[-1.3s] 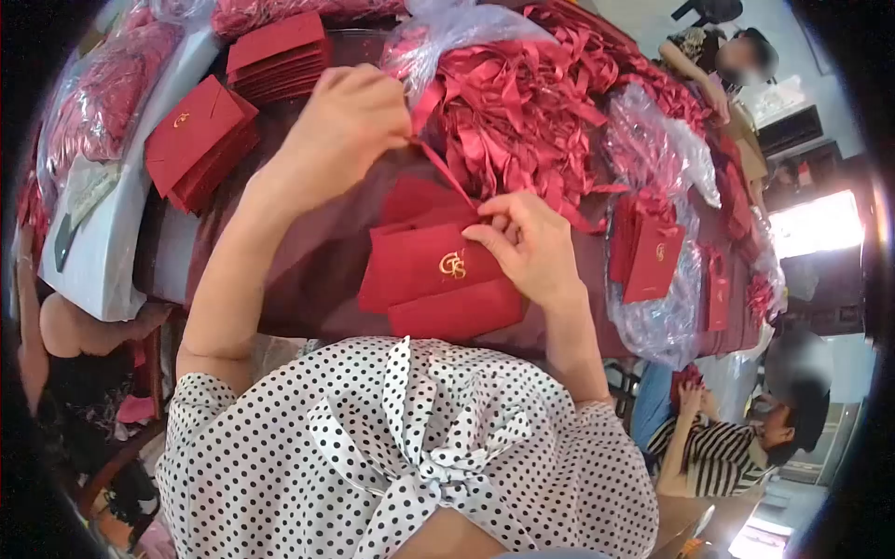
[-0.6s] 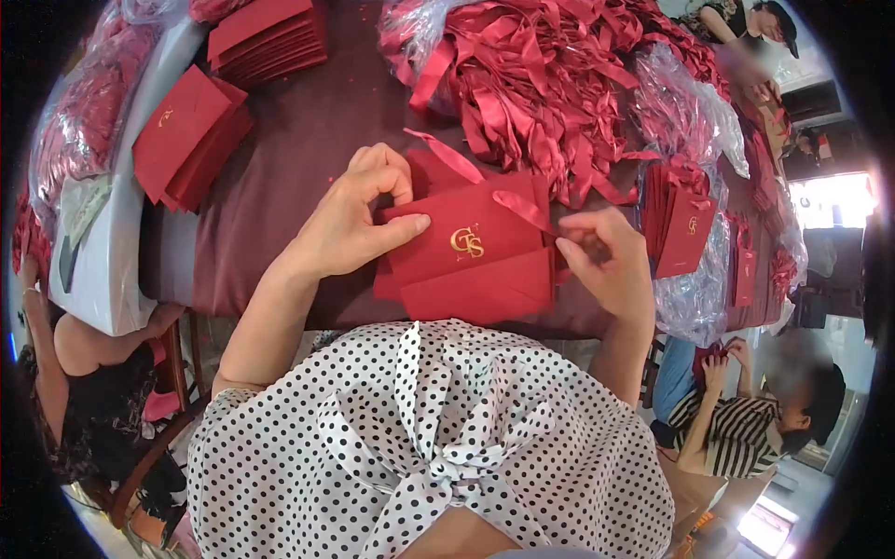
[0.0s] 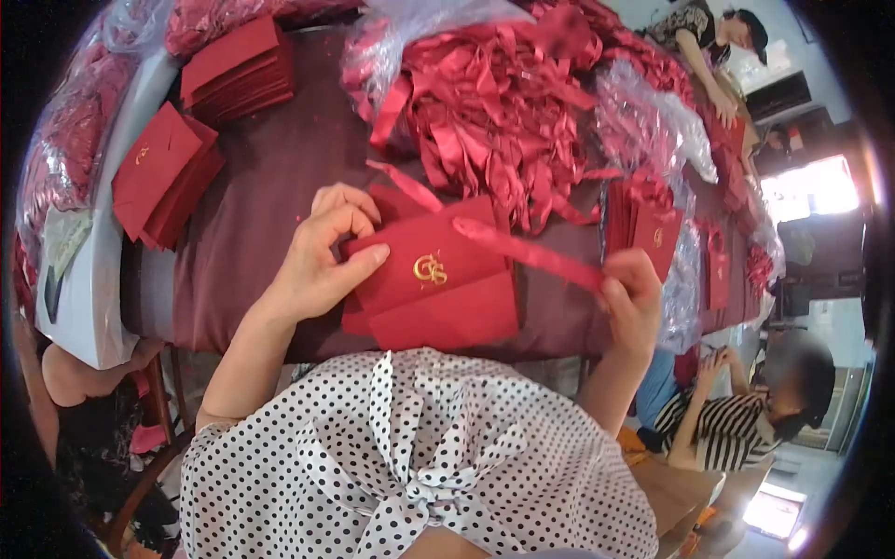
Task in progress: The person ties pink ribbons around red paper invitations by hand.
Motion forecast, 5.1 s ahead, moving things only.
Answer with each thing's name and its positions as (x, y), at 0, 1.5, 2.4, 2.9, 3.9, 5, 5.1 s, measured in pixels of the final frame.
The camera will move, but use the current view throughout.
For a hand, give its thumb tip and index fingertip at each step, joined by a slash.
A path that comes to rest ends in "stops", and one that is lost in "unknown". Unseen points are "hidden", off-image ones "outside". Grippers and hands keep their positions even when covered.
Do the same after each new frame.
red paper gift bag with gold logo: (434, 277) (396, 294) (413, 313) (418, 336) (413, 334) (576, 302) (508, 325)
pink satin ribbon: (524, 252) (383, 190) (408, 214) (404, 296) (435, 229) hidden hidden
left hand: (381, 253)/(360, 246) (363, 218)/(362, 224) (379, 268)/(382, 264) (373, 264)/(374, 257) (453, 164)/(472, 157) (478, 232)/(497, 210) (492, 245)/(492, 224)
right hand: (600, 274)/(611, 272) (395, 243)/(389, 231) (402, 286)/(412, 269) (436, 308)/(435, 304) (459, 344)/(445, 330) (616, 251)/(557, 241) (524, 234)/(469, 237)

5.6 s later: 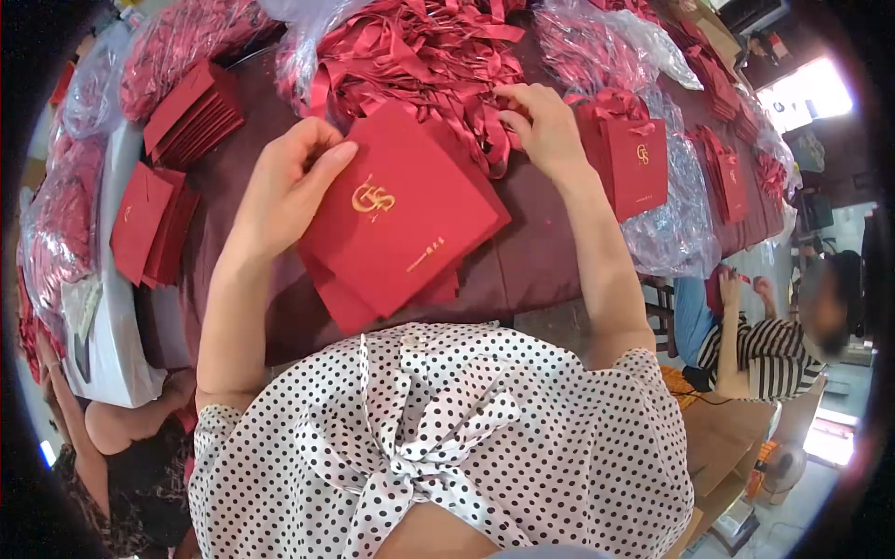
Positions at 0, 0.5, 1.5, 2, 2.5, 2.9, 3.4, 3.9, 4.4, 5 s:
red paper gift bag with gold logo: (399, 212) (401, 227) (385, 251) (378, 249) (363, 272) (365, 269) (368, 258) (367, 274) (371, 254) (365, 257)
pink satin ribbon: hidden hidden (403, 173) (371, 170) (370, 191) (386, 179) (339, 169) (343, 171) (447, 178) (414, 171)
left hand: (347, 146)/(337, 157) (358, 175)/(363, 169) (354, 194)/(355, 188) (350, 187)/(355, 181) (346, 204)/(362, 201) (364, 197)/(359, 176) (293, 183)/(288, 172) (347, 220)/(331, 210) (346, 192)/(309, 201) (307, 249)/(296, 244)
right hand: (503, 113)/(502, 100) (499, 109)/(492, 97) (391, 174)/(398, 169) (391, 183)/(380, 168) (378, 207)/(379, 181) (379, 201)/(376, 176) (382, 191)/(382, 160) (366, 205)/(359, 175) (594, 205)/(594, 182) (508, 190)/(500, 165)

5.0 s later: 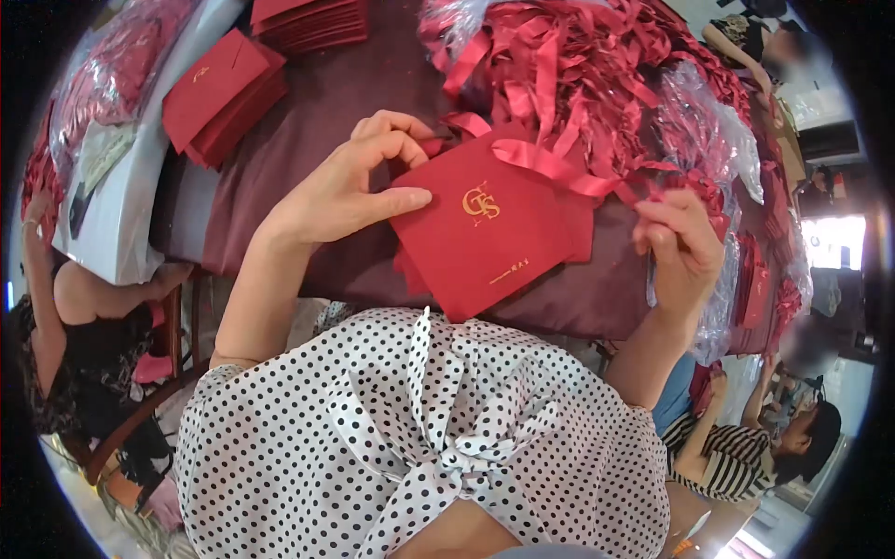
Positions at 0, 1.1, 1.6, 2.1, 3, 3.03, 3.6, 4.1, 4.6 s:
red paper gift bag with gold logo: (484, 226) (473, 229) (472, 230) (479, 226) (501, 268) (497, 269) (515, 271) (545, 267) (516, 264)
pink satin ribbon: (559, 170) (499, 174) (502, 176) (497, 176) (485, 199) (485, 200) (474, 220) (532, 260) (506, 228)
left hand: (427, 193)/(413, 182) (442, 155)/(445, 158) (441, 160)/(450, 162) (447, 156)/(438, 163) (458, 209)/(456, 200) (456, 211)/(458, 201) (428, 182)/(407, 166) (501, 270)/(494, 257) (502, 216)/(481, 207)
right hand: (633, 227)/(638, 204) (486, 172)/(483, 167) (485, 173)/(480, 162) (469, 175)/(476, 168) (473, 225)/(489, 195) (475, 227)/(490, 200) (532, 304)/(514, 279) (540, 337)/(522, 303) (544, 343)/(526, 319)

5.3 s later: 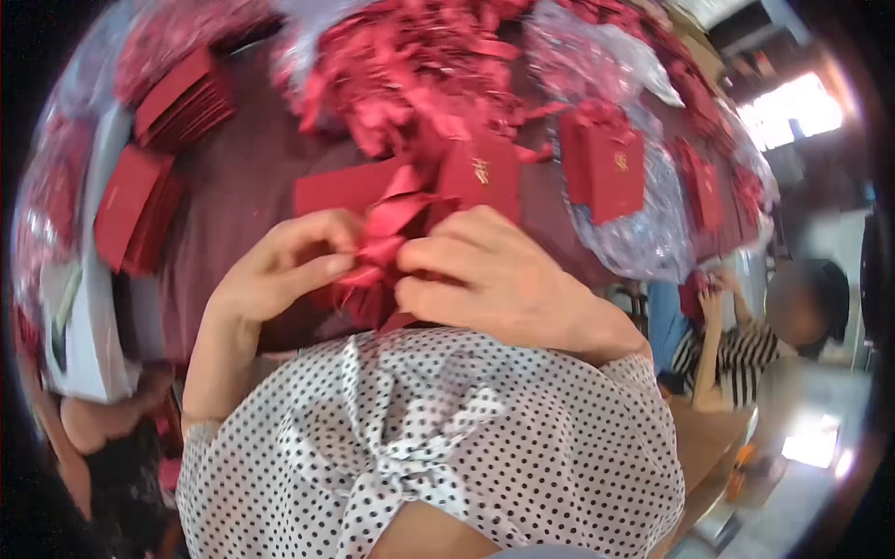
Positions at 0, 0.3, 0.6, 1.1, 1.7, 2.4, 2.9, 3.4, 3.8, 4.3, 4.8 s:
red paper gift bag with gold logo: (399, 252) (424, 245) (441, 232) (456, 209) (439, 224) (670, 178) (638, 186) (631, 181) stops
red paper gift bag with gold logo: (478, 179) (478, 179) (478, 179) (478, 179) (478, 179) (478, 179) (478, 179) (482, 195) (393, 228) (365, 249) (363, 248)
red paper gift bag with gold logo: (343, 198) (343, 198) (343, 198) (343, 198) (343, 198) (343, 198) (343, 198) (399, 231) (325, 267) hidden hidden
pink satin ribbon: (380, 238) (326, 264) (333, 244) (360, 202) (402, 237) hidden hidden hidden hidden hidden hidden
left hand: (353, 259)/(346, 257) (336, 273)/(330, 259) (258, 205)/(250, 208) (233, 164)/(255, 162) (376, 234)/(367, 233) (308, 152)/(316, 162) (337, 180)/(343, 182) (391, 285)/(387, 239) (323, 187)/(317, 188) (352, 214)/(348, 187) (350, 205)/(341, 178)
right hand: (438, 319)/(415, 296) (438, 312)/(421, 297) (469, 294)/(461, 278) (480, 277)/(467, 250) (466, 285)/(443, 263) (703, 152)/(705, 147) (602, 210)/(664, 172) (487, 237)/(503, 161) (393, 302)/(383, 230) (457, 169)/(439, 151) (513, 139)/(507, 120)

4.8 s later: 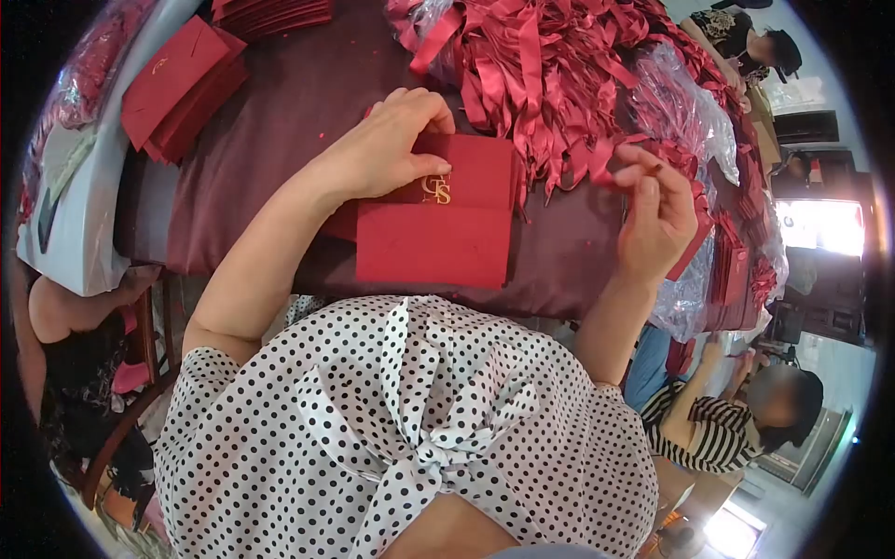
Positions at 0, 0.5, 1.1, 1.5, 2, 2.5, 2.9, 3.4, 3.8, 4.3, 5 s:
red paper gift bag with gold logo: (436, 212) (425, 215) (429, 220) (415, 238) (440, 231) (440, 211) (443, 205) (465, 179) (444, 204) (439, 212) (441, 229)
pink satin ribbon: (608, 168) (507, 169) (478, 149) (455, 135) (425, 117) (503, 176) (561, 216) (536, 128) (491, 164) (486, 158) (457, 123)
left hand: (441, 163)/(441, 132) (439, 150)/(427, 140) (444, 164)/(432, 158) (437, 163)/(448, 150) (344, 74)/(333, 73) (422, 163)/(403, 139) (421, 148)/(403, 124) (440, 142)/(400, 128) (432, 110)/(439, 126) (435, 120)/(429, 135) (440, 160)/(419, 167)
right hand: (636, 173)/(637, 155) (482, 166)/(485, 156) (471, 166)/(473, 145) (459, 173)/(461, 157) (489, 179)/(497, 161) (498, 211)/(518, 151) (603, 342)/(608, 309) (545, 194)/(555, 160) (491, 109)/(470, 101) (454, 156)/(460, 145) (425, 184)/(451, 160)

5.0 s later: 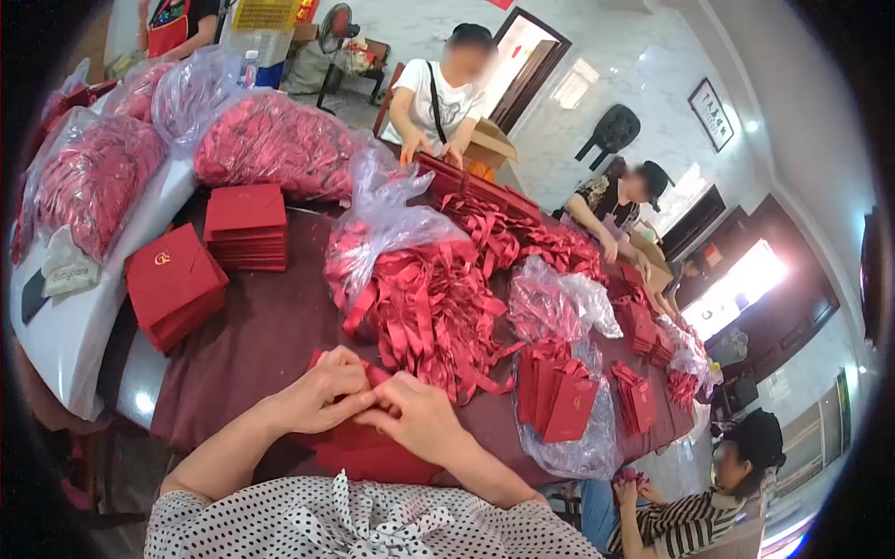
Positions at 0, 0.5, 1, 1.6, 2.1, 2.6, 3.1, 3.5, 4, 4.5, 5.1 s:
red paper gift bag with gold logo: (375, 440) (380, 448) (373, 453) (391, 440) (382, 434) (369, 412) (372, 415) (369, 412) (364, 414) (358, 419) (360, 431)
pink satin ribbon: (378, 377) (358, 385) (337, 393) (409, 391) (378, 368) (354, 350) (362, 351) (360, 350) hidden hidden hidden
pink satin ribbon: hidden hidden hidden hidden hidden hidden (444, 374) (467, 377) (407, 381) (376, 377) (364, 375)
left hand: (369, 401)/(357, 404) (354, 445)/(359, 440) (308, 359)/(301, 353) (363, 392)/(396, 396) (371, 397)/(367, 385) (356, 371)/(348, 368) (360, 374)/(355, 371) (357, 373)/(352, 370) (357, 379)/(350, 373) (356, 380)/(352, 371) (350, 390)/(352, 394)
right hand: (361, 414)/(376, 400) (359, 461)/(364, 435) (360, 448)/(381, 436) (399, 421)/(411, 406) (451, 362)/(403, 359) (500, 379)/(500, 377) (445, 374)/(450, 360) (490, 392)/(477, 375) (413, 382)/(408, 368) (381, 383)/(384, 379) (374, 399)/(381, 385)

